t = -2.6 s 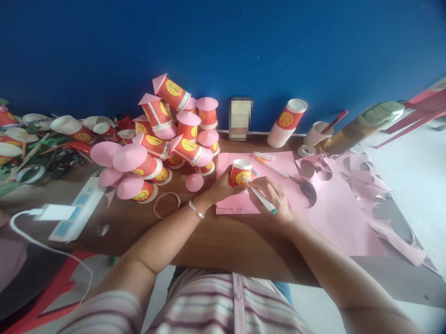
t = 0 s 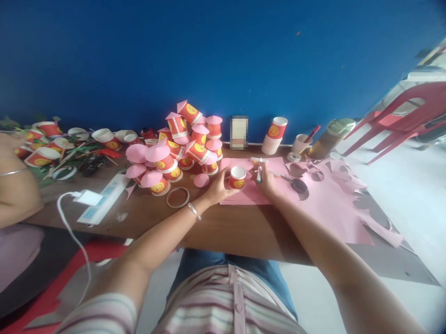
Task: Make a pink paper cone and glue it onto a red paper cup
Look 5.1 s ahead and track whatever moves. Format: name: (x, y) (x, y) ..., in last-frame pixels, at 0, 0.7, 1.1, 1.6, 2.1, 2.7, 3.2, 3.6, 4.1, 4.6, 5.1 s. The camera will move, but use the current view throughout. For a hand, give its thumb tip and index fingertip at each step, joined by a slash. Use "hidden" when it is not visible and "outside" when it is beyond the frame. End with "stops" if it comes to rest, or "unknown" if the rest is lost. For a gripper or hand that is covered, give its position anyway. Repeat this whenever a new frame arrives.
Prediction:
white marker with green end: (259, 172) (254, 183) (254, 181) (255, 181) (266, 184) (255, 201) (258, 197) (256, 195) (249, 188) (266, 171) (257, 167)
left hand: (242, 190)/(234, 168) (226, 180)/(213, 188) (228, 183)/(219, 191) (237, 195)/(231, 201) (237, 193)/(236, 190) (236, 191)/(233, 190) (235, 190)/(233, 188) (236, 193)/(234, 193) (233, 188)/(231, 189) (228, 182)/(224, 175) (228, 183)/(225, 176)
right hand: (255, 173)/(253, 166) (258, 179)/(252, 172) (258, 178)/(250, 170) (261, 179)/(252, 175) (261, 177)/(258, 174) (244, 195)/(239, 186) (246, 191)/(248, 193) (241, 193)/(246, 195) (255, 180)/(258, 188) (269, 170)/(267, 168) (265, 162)/(263, 161)

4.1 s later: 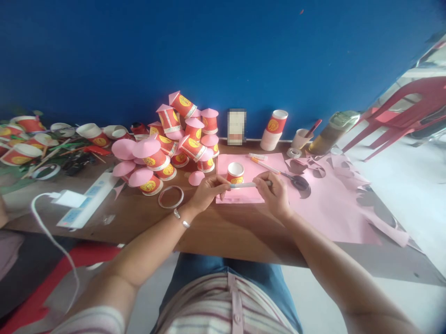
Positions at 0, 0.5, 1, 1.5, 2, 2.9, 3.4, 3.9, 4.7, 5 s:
white marker with green end: (249, 185) (268, 166) (257, 161) stops
white glue tube: (259, 157) (259, 157) (259, 157) (254, 150) (248, 164) (247, 166) (244, 170) (235, 181) stops
left hand: (231, 186)/(228, 187) (225, 180)/(221, 172) (225, 181)/(222, 174) (224, 177)/(220, 169) (244, 167)/(244, 160) (219, 184)/(222, 180) (230, 182)/(228, 169) (236, 184)/(235, 178) stops
right hand: (255, 177)/(258, 185) (269, 167)/(267, 165) (264, 159)/(262, 158) (260, 153)/(257, 156) (256, 166)/(252, 170) (259, 164)/(253, 165) (252, 169)/(249, 170) (247, 174)/(246, 187) (245, 174)/(245, 192) (245, 174)/(245, 193)

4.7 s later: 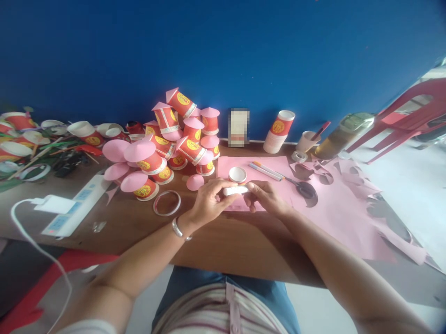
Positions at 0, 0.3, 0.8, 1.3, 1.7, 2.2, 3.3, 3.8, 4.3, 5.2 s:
red paper cup with yellow emblem: (238, 176) (238, 176) (238, 176) (238, 183) (233, 185) (232, 186) (233, 188) stops
white glue tube: (236, 190) (236, 191) (265, 171) (262, 171) (260, 174) (257, 180) (262, 176) stops
left hand: (238, 194)/(236, 187) (237, 196)/(236, 189) (238, 191)/(225, 167) (244, 191)/(237, 172) (238, 193)/(234, 176) (241, 196)/(235, 180) (240, 197)/(237, 177) (243, 197)/(238, 180) (243, 197)/(236, 179) (244, 202)/(237, 176)
right hand: (248, 183)/(247, 201) (247, 182)/(247, 202) (267, 167)/(268, 169) (261, 171)/(262, 170) (259, 175)/(260, 174) (248, 182)/(251, 181) (252, 178)/(254, 180) (249, 178)/(254, 180) (250, 178)/(254, 181) (251, 176)/(257, 177)

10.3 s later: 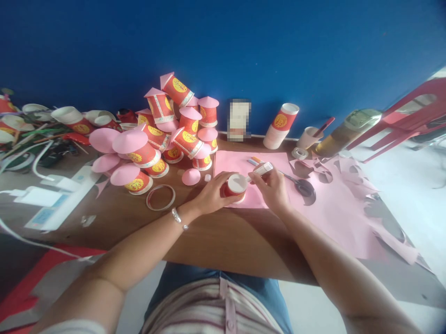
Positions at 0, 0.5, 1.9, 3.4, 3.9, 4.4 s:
right hand: (249, 172)/(255, 176) (249, 171)/(256, 176) (256, 167)/(258, 173) (248, 165)/(250, 166) (254, 170)/(256, 167) (249, 172)/(252, 168)

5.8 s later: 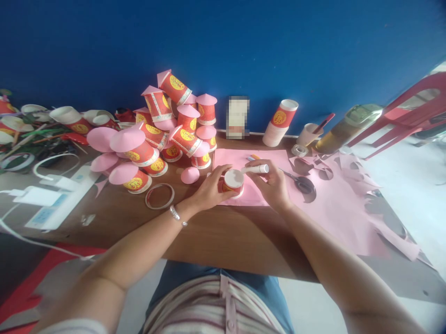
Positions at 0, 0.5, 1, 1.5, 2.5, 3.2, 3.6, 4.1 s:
white glue tube: (256, 169) (250, 182) (250, 181) (262, 164) (266, 163) (261, 167) (259, 167) (247, 169)
left hand: (238, 193)/(233, 167) (238, 192)/(232, 167) (237, 192)/(229, 166) (236, 192)/(228, 164) (220, 172)/(217, 159) (210, 178)/(217, 172) (230, 180)/(228, 163) (249, 174)/(249, 165)
right hand: (248, 172)/(250, 167) (250, 181)/(241, 176) (251, 181)/(240, 175) (254, 164)/(258, 163) (264, 160)/(263, 164) (268, 160)/(261, 162) (267, 158)/(257, 167) (260, 164)/(252, 165)

